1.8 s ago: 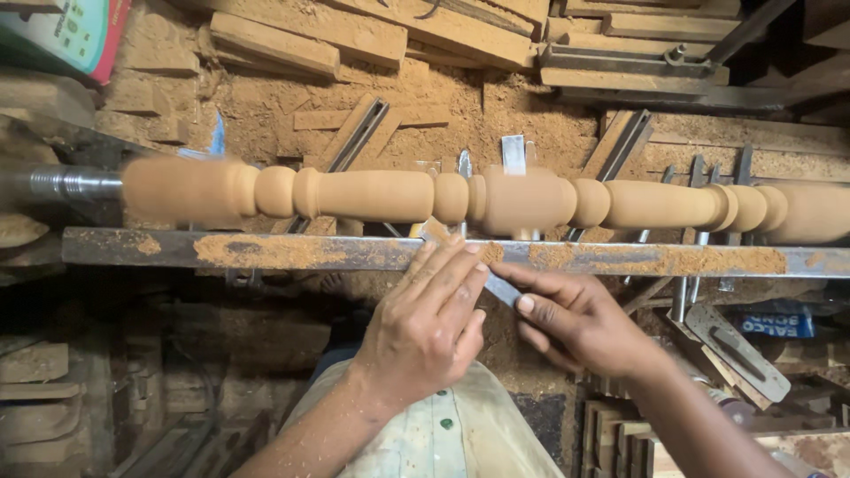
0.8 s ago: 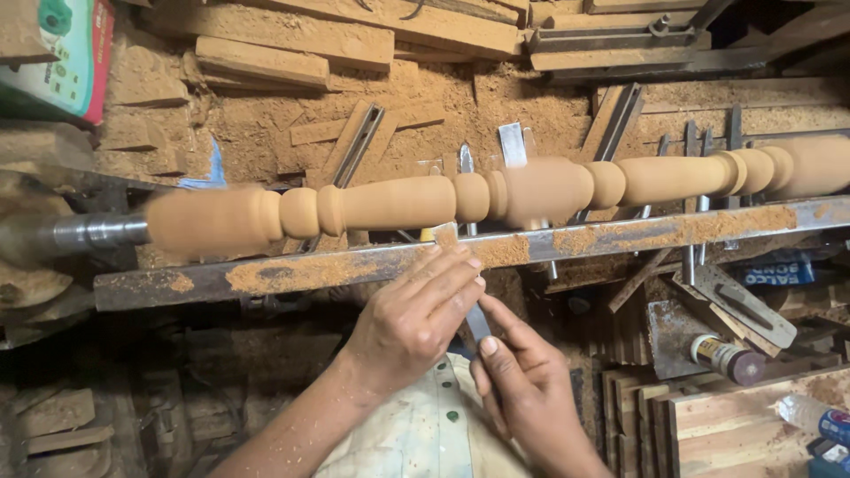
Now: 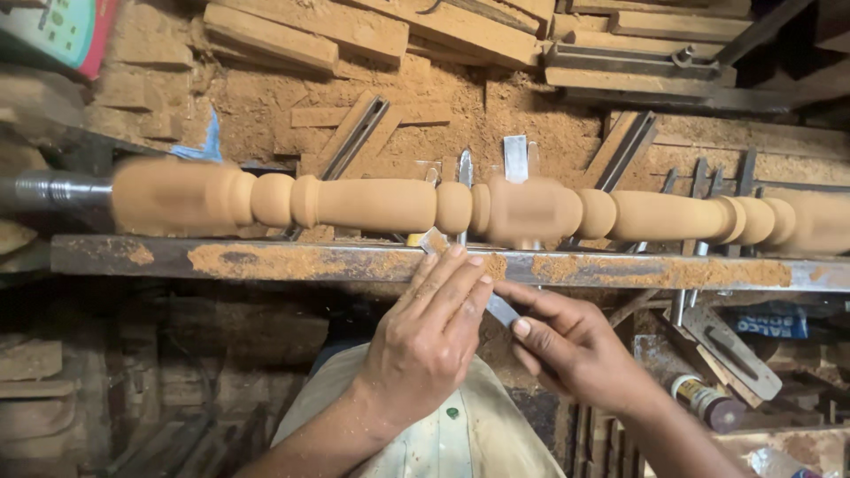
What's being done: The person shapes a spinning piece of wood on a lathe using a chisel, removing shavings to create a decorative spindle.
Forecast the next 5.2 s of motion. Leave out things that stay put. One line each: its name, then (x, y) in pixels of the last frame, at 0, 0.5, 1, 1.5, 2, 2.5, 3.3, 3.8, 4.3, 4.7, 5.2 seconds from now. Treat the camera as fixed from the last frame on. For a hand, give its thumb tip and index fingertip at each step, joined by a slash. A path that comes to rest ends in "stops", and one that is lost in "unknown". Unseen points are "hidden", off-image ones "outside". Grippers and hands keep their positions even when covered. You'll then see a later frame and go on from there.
wide flat steel chisel: (499, 308) (474, 323) (463, 334) (452, 343) (445, 347) (432, 346) (412, 346) (401, 347) (398, 341) (388, 413) (437, 368)
left hand: (470, 313)/(481, 278) (454, 312)/(471, 282) (448, 315)/(470, 293) (441, 318)/(460, 301) (433, 324)/(453, 304) (420, 321)/(441, 303) (399, 323)/(417, 305) (391, 318)/(409, 306) (382, 318)/(400, 303) (370, 409)/(402, 393) (304, 367)/(326, 357)
right hand: (518, 325)/(491, 286) (484, 346)/(470, 296) (466, 359)/(468, 307) (452, 365)/(460, 315) (444, 370)/(455, 318) (430, 371)/(445, 318) (407, 370)/(429, 319) (395, 372)/(418, 323) (391, 362)/(413, 314) (400, 446)/(402, 400) (429, 378)/(420, 376)

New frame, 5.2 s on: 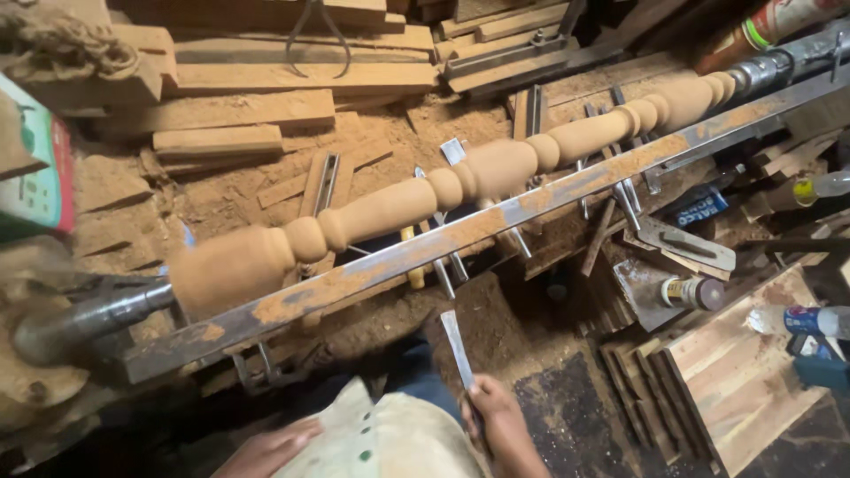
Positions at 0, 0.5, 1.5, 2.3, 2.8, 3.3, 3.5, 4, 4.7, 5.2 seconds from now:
wide flat steel chisel: (462, 365) (452, 319) (432, 225) (438, 221) stops
narrow round-shafted chisel: (580, 166) (580, 166) (580, 166) (609, 168) (578, 293) (469, 324) (450, 320) (408, 289) (437, 315) (452, 310)
left hand: (350, 410)/(363, 400) (321, 424)/(316, 416) (323, 411)/(321, 401) unknown
right hand: (460, 373)/(452, 378) (432, 208)/(441, 210) (408, 245)/(408, 236) (580, 161)/(596, 140) (550, 314)/(545, 298) (462, 391)/(455, 346) (438, 373)/(448, 330) (395, 337)/(396, 300) (430, 361)/(440, 309) (449, 367)/(452, 312)

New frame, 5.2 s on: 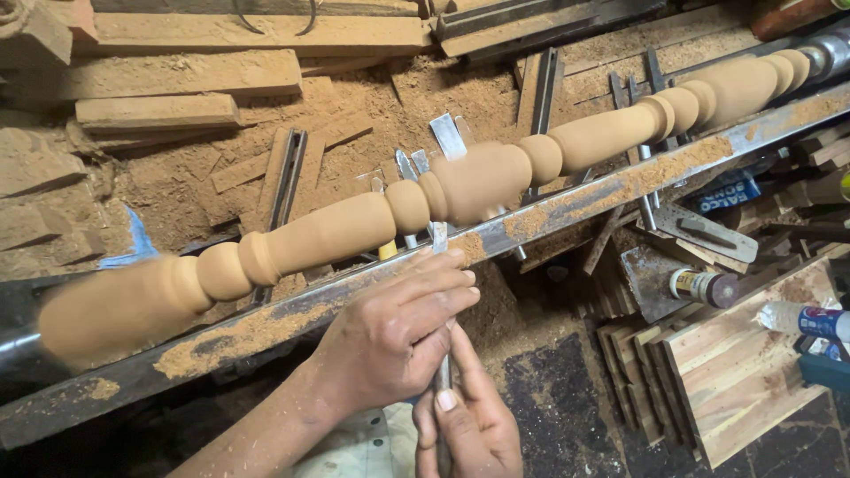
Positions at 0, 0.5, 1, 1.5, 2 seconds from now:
narrow round-shafted chisel: (442, 356) (459, 353) (485, 346) (463, 359) (418, 355)
left hand: (442, 328)/(466, 296) (457, 322)/(474, 295) (475, 326)/(486, 295) (460, 325)/(475, 296) (439, 321)/(461, 299)
right hand: (439, 398)/(447, 326) (466, 398)/(463, 327) (502, 393)/(485, 331) (471, 399)/(468, 329) (418, 396)/(443, 320)

